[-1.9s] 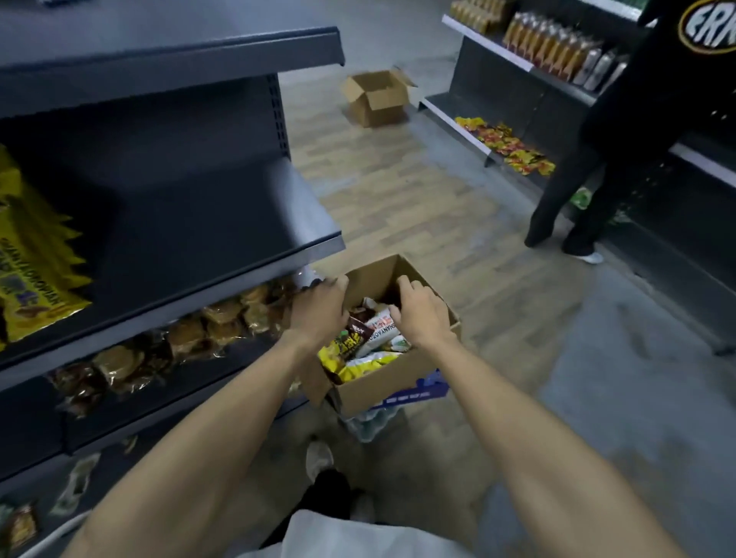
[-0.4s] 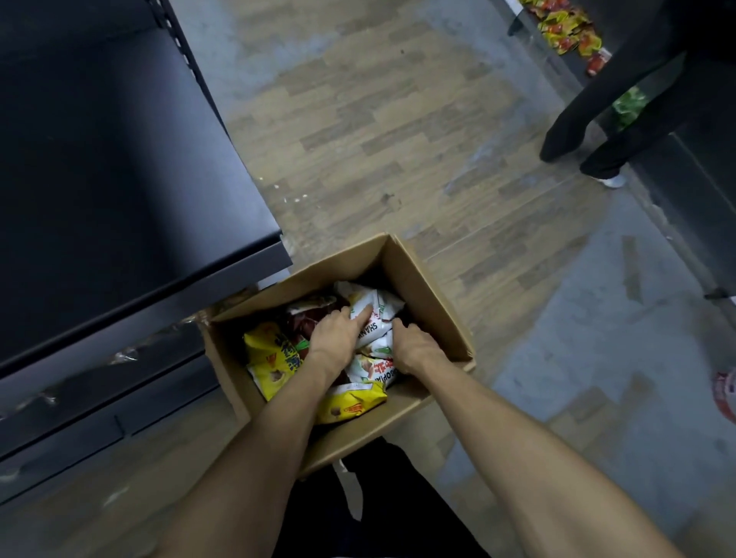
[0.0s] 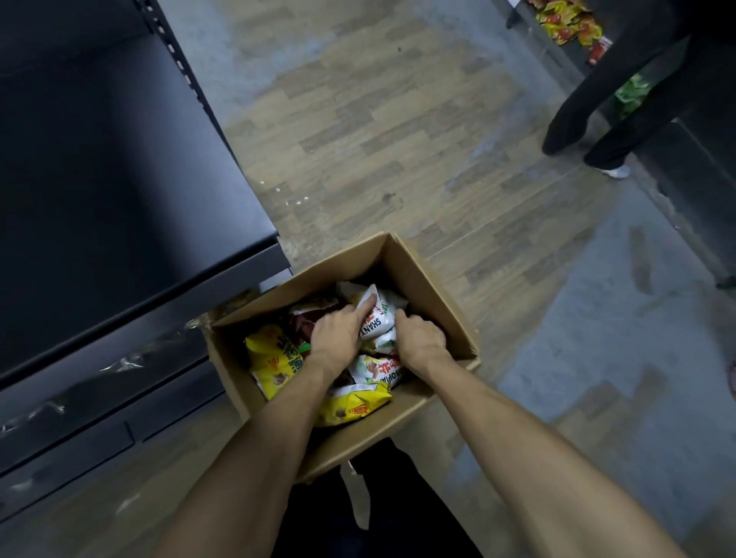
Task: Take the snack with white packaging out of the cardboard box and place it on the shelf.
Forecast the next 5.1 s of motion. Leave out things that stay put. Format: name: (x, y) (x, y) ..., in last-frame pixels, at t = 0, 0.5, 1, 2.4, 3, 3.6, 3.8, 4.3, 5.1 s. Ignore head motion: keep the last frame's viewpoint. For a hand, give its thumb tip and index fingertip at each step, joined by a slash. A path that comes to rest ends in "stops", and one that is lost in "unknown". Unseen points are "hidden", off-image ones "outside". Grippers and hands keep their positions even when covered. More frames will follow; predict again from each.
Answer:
white snack bag: (374, 313) (356, 280) (319, 341) (325, 339) (247, 379) hidden hidden hidden hidden
white snack bag: (385, 342) (387, 315) (363, 319) (368, 305) (321, 327) outside hidden hidden hidden
left hand: (355, 333)/(372, 290) (354, 304)/(350, 248) (318, 370)/(303, 338) (330, 358)/(304, 320) (253, 396)/(205, 340) unknown
right hand: (407, 330)/(403, 313) (409, 300)/(410, 290) (368, 306)/(373, 289) (374, 335)/(376, 285) (326, 360)/(320, 305) outside unknown

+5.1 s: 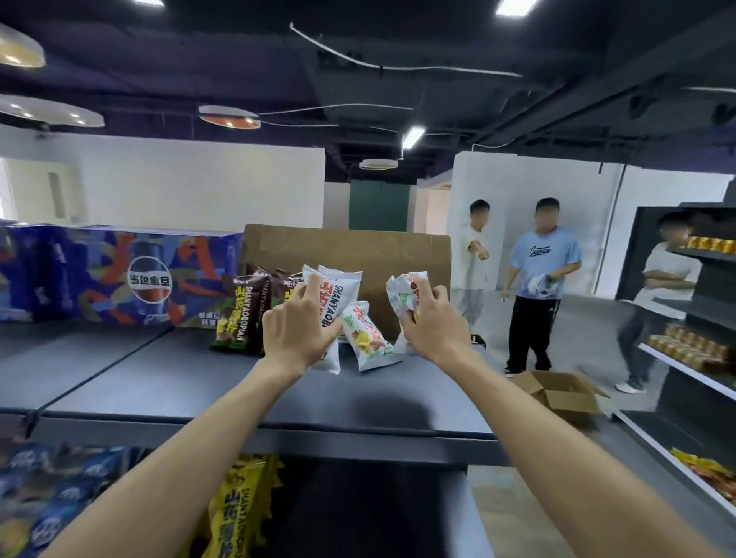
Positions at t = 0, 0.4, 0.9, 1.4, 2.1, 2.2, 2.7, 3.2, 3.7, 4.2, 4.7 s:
white snack bag: (331, 308) (333, 318) (322, 319) (324, 322) (300, 322) (300, 320) (275, 326) (306, 323) (314, 330) (309, 337) (316, 336)
white snack bag: (406, 301) (404, 291) (414, 303) (412, 306) (416, 315) (416, 315) (416, 315) (416, 315) (408, 300) (374, 304) (372, 309)
white snack bag: (367, 336) (367, 336) (367, 336) (367, 336) (356, 304) (351, 294) (330, 305) (340, 308) stops
left hand: (343, 316)/(314, 290) (339, 322)/(317, 295) (329, 326)/(309, 293) (329, 330)/(308, 298) (304, 325)/(281, 296) (302, 324)/(279, 294) (276, 330)/(255, 300) (313, 326)/(289, 297) (322, 334)/(299, 304) (314, 336)/(293, 307) (324, 333)/(302, 306)
right hand: (403, 304)/(418, 285) (401, 298)/(415, 278) (401, 314)/(420, 283) (402, 316)/(417, 293) (343, 319)/(365, 280) (338, 310)/(361, 271) (316, 322)/(339, 286) (370, 316)/(379, 280) (399, 312)/(417, 287) (368, 330)/(381, 289) (370, 321)/(391, 291)

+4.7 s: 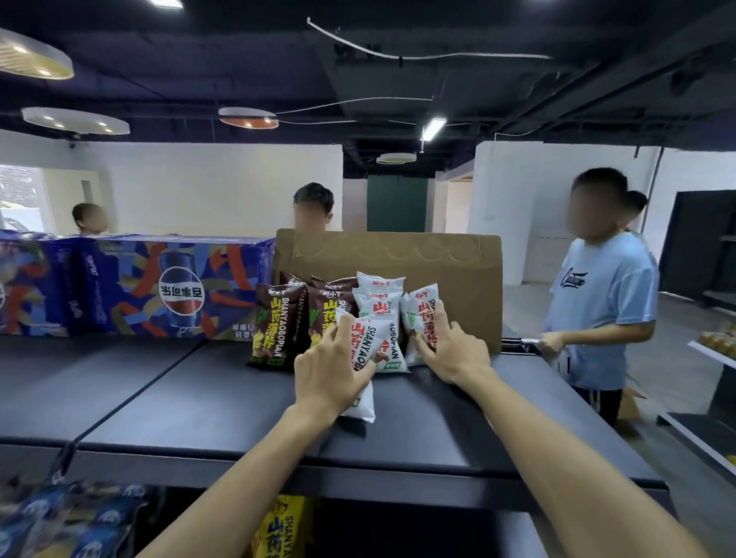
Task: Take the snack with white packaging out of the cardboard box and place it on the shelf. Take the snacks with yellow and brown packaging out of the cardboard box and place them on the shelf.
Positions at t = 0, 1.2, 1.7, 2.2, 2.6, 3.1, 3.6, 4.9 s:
white snack bag: (362, 353) (385, 339) (387, 334) (379, 341) stops
left hand: (374, 352)/(348, 321) (397, 358)/(370, 318) (397, 363)/(378, 333) (424, 401)/(408, 365) outside/(541, 537) outside outside outside
right hand: (419, 334)/(440, 299) (467, 383)/(464, 341) (505, 428)/(498, 379) (547, 512)/(543, 450) outside outside outside outside

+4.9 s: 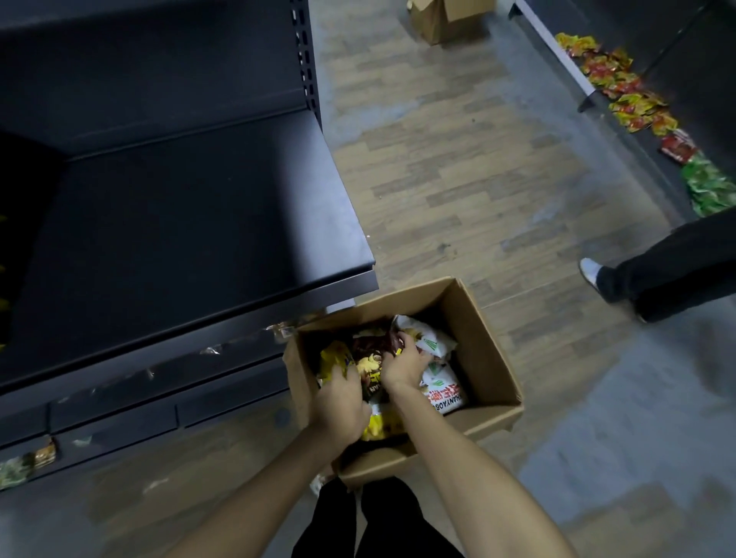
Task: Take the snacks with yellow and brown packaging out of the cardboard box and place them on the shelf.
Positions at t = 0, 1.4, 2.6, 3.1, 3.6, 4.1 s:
yellow snack bag: (335, 361) (376, 359) (358, 344) (370, 358) (362, 397) outside
brown snack bag: (377, 360) (417, 329) (411, 332) (413, 336) (415, 367) outside
left hand: (368, 398)/(354, 367) (365, 351)/(364, 355) (372, 369)/(346, 332) (379, 383)/(359, 336) (376, 420)/(352, 354) outside
right hand: (390, 356)/(398, 336) (433, 351)/(429, 319) (413, 357)/(415, 319) (410, 362)/(413, 328) (405, 400)/(418, 355) outside/(112, 522)

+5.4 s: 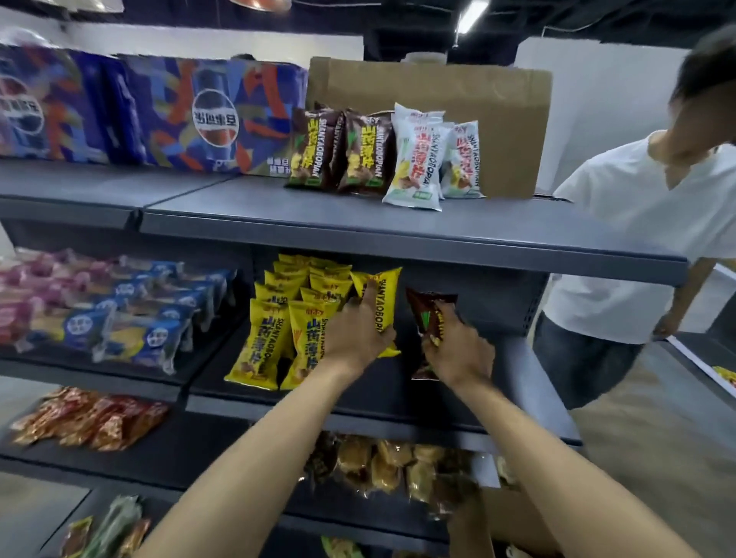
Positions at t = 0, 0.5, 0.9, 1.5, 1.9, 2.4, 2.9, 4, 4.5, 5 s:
yellow snack bag: (378, 301) (383, 285) (370, 282) (368, 297) stops
brown snack bag: (431, 323) (439, 308) (438, 319) (443, 320) (446, 316) (452, 329) (480, 191) (337, 138) (330, 155) (332, 158)
left hand: (389, 322)/(367, 274) (383, 305)/(379, 271) (373, 312)/(363, 278) (388, 333)/(390, 298) (404, 323)/(409, 303) (395, 336)/(389, 325) (368, 183)/(361, 167) (268, 151)/(259, 141) (258, 154)/(251, 149) (281, 161)/(297, 151)
right hand: (426, 335)/(439, 302) (434, 315)/(444, 288) (431, 325)/(439, 301) (438, 326)/(448, 300) (442, 325)/(453, 291) (442, 338)/(464, 289) (459, 173)/(495, 106) (315, 123)/(333, 101) (289, 139)/(323, 107) (290, 155)/(321, 110)

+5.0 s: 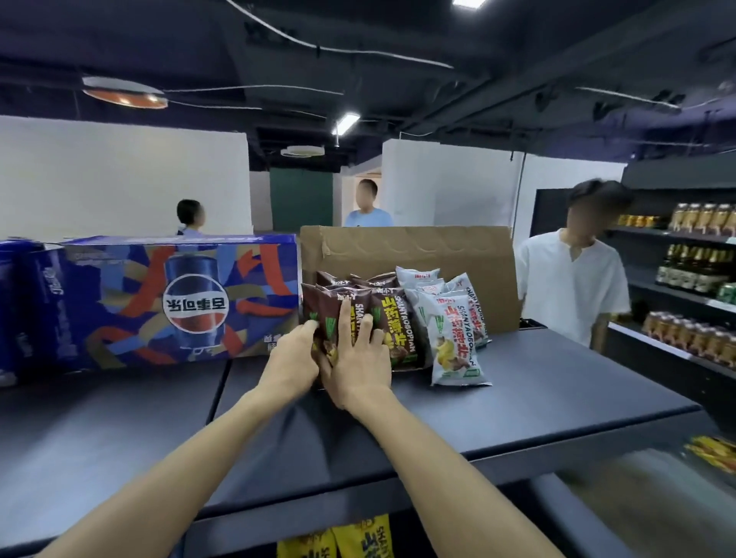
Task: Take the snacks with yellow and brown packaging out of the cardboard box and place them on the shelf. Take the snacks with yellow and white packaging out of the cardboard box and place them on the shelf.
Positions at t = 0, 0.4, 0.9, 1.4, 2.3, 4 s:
left hand: (308, 354)/(321, 338) (308, 365)/(314, 340) (528, 413)/(518, 396) outside outside outside
right hand: (321, 348)/(352, 298) (337, 365)/(355, 327) (597, 424)/(594, 410) outside outside outside

